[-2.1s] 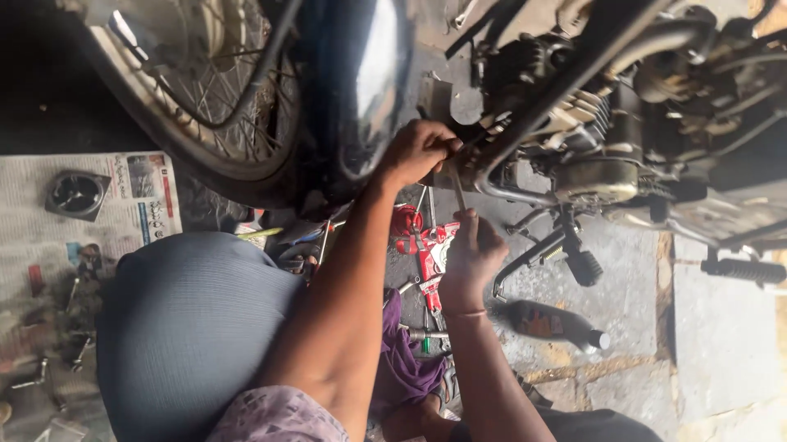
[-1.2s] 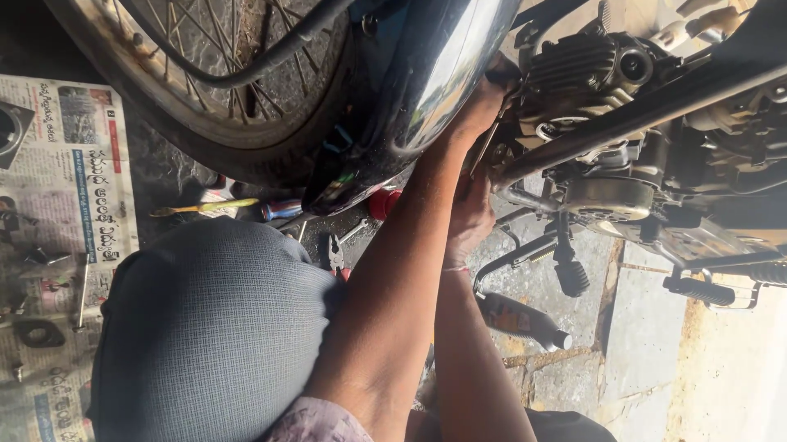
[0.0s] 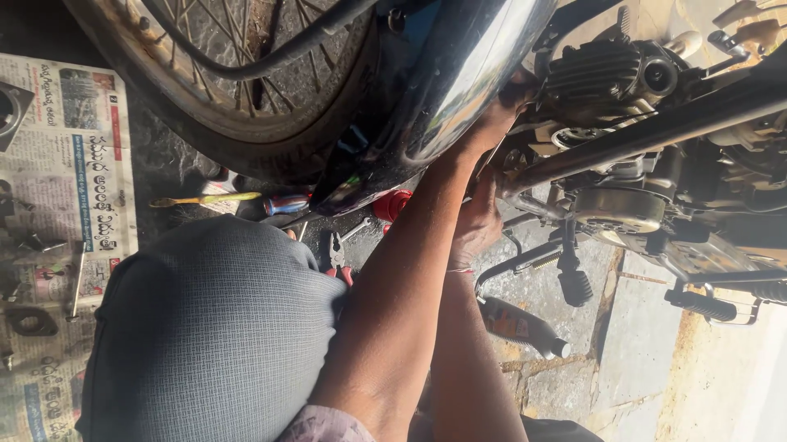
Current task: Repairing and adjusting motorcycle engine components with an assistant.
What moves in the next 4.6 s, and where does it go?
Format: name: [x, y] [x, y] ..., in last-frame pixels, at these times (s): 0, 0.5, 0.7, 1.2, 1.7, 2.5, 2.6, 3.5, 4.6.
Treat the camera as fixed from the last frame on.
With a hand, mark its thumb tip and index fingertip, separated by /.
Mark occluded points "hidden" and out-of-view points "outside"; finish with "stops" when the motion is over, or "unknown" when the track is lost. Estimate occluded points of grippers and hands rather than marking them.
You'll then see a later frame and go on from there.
steel ring spanner: [494, 152] [492, 161] [494, 158] hidden hidden [495, 136] [496, 136] [501, 133] [518, 144]
left hand: [528, 79]/[530, 85] [529, 86]/[527, 81] [535, 81]/[532, 77] [528, 82]/[531, 65] [511, 81]/[519, 72] [512, 86]/[532, 86] [512, 83]/[527, 81] [519, 98]/[528, 97] [514, 118]/[532, 90]
right hand: [443, 176]/[483, 164] [458, 174]/[486, 156] [459, 169]/[489, 150] [461, 157]/[478, 148] [472, 167]/[474, 164] [481, 159]/[457, 162] [481, 161]/[458, 163] [485, 165]/[460, 174] [506, 177]/[476, 187]

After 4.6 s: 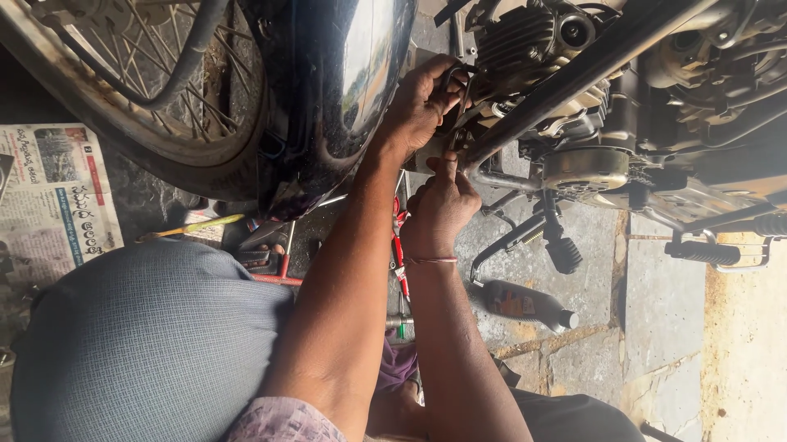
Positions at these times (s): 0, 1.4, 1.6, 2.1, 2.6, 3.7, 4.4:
steel ring spanner: [459, 118] [459, 117] [459, 116] [460, 121] [457, 119] [453, 126] [423, 133]
thin metal feeler gauge: [466, 117] [461, 97] [461, 97] [460, 102] [456, 103] hidden hidden
left hand: [459, 94]/[470, 64] [444, 79]/[451, 74] [442, 76]/[453, 74] [446, 78]/[462, 65] [450, 77]/[461, 57] [460, 81]/[473, 69] [428, 73]/[431, 78]
right hand: [453, 151]/[427, 166] [459, 150]/[439, 153] [458, 154]/[436, 157] [458, 157]/[437, 154] [455, 160]/[435, 155] [429, 161]/[430, 143] [415, 166]/[401, 161]

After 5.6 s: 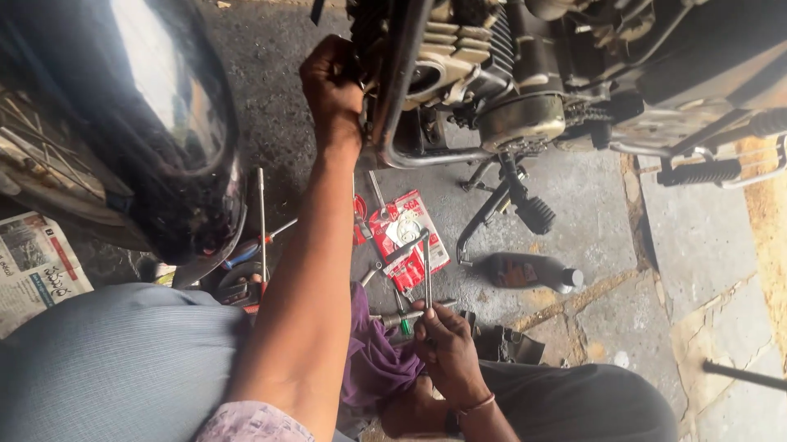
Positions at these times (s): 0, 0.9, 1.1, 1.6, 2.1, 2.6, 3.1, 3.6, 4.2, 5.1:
steel ring spanner: [427, 270] [430, 266] [430, 268] [431, 267] [431, 266] [428, 263] [355, 150] [354, 105] [356, 108] [348, 123]
left hand: [365, 60]/[361, 70] [366, 67]/[364, 75] [356, 68]/[355, 81] [356, 77]/[353, 78] [364, 80]/[359, 79] [371, 72]/[369, 75] [356, 68]/[359, 78] [355, 44]/[365, 55] [356, 36]/[365, 41] [369, 49]/[363, 30]
right hand: [428, 311]/[415, 307] [433, 307]/[419, 305] [434, 310]/[421, 307] [435, 308]/[422, 307] [436, 307]/[421, 305] [434, 305]/[419, 304] [356, 193]/[348, 186] [353, 144]/[355, 146] [349, 140]/[349, 142] [326, 146]/[346, 134]

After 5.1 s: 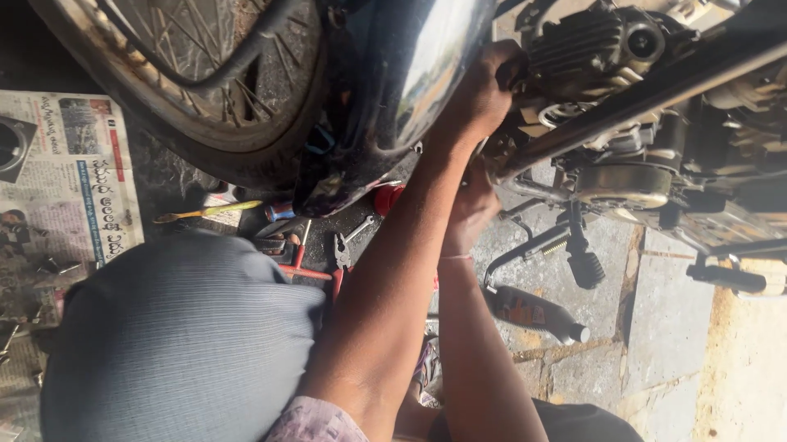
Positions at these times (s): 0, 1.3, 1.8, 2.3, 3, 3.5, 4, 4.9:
steel ring spanner: [480, 147] [481, 148] hidden hidden [501, 160] [509, 165] [501, 166] [490, 170]
left hand: [523, 81]/[526, 61] [513, 66]/[521, 65] [517, 83]/[520, 67] [512, 57]/[502, 81] [523, 55]/[516, 83] [516, 61]/[506, 83] stops
right hand: [448, 162]/[470, 156] [447, 166]/[465, 152] [457, 173]/[464, 166] [460, 175]/[478, 157] [480, 183]/[492, 174] [488, 186]/[490, 185] [482, 174]/[481, 186] [481, 176]/[470, 185]

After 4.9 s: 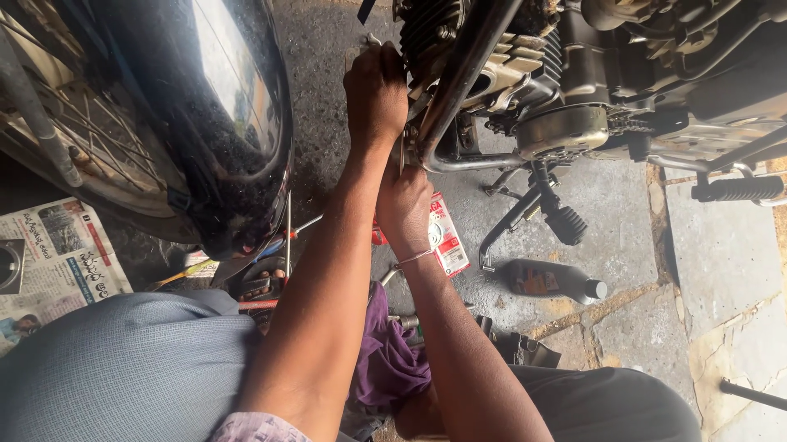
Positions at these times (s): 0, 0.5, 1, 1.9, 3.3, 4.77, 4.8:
steel ring spanner: [402, 150] [403, 148] [400, 125] [421, 178] [415, 277] [408, 123] [409, 120]
thin metal feeler gauge: [419, 103] [420, 106] [409, 106] [414, 105] hidden [395, 98] [394, 100]
left hand: [391, 46]/[395, 68] [390, 44]/[396, 66] [395, 54]/[405, 72] [415, 69]/[413, 63] [400, 74]/[410, 75] [361, 71]/[375, 68] [364, 68]/[379, 67]
right hand: [392, 158]/[391, 170] [390, 160]/[393, 173] [398, 161]/[401, 183] [407, 199]/[391, 206] [425, 312]/[417, 327] [405, 170]/[404, 171] [406, 168]/[406, 169]

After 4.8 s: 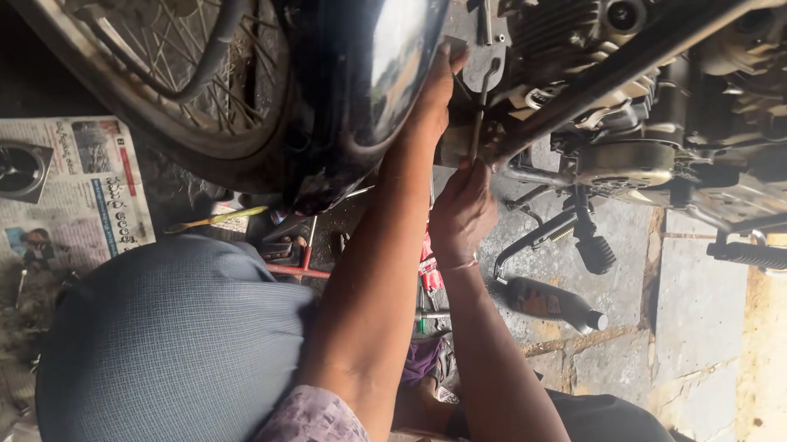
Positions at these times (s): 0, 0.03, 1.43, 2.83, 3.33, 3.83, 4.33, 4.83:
steel ring spanner: [480, 117] [481, 114] [482, 117] hidden [491, 118] [482, 136] [472, 154] [473, 151]
thin metal feeler gauge: [462, 88] [461, 90] hidden hidden [499, 100] hidden hidden hidden
left hand: [437, 53]/[448, 53] [440, 50]/[453, 53] [470, 52]/[469, 45] [502, 49]/[501, 25] [493, 44]/[491, 69] [501, 42]/[499, 67] [490, 45]/[485, 70] [488, 47]/[482, 72]
right hand: [466, 165]/[462, 166] [466, 163]/[464, 164] [463, 155]/[464, 152] [445, 157]/[454, 171] [467, 154]/[463, 170] [443, 161]/[457, 169] [433, 165]/[454, 177] [437, 167]/[454, 180]

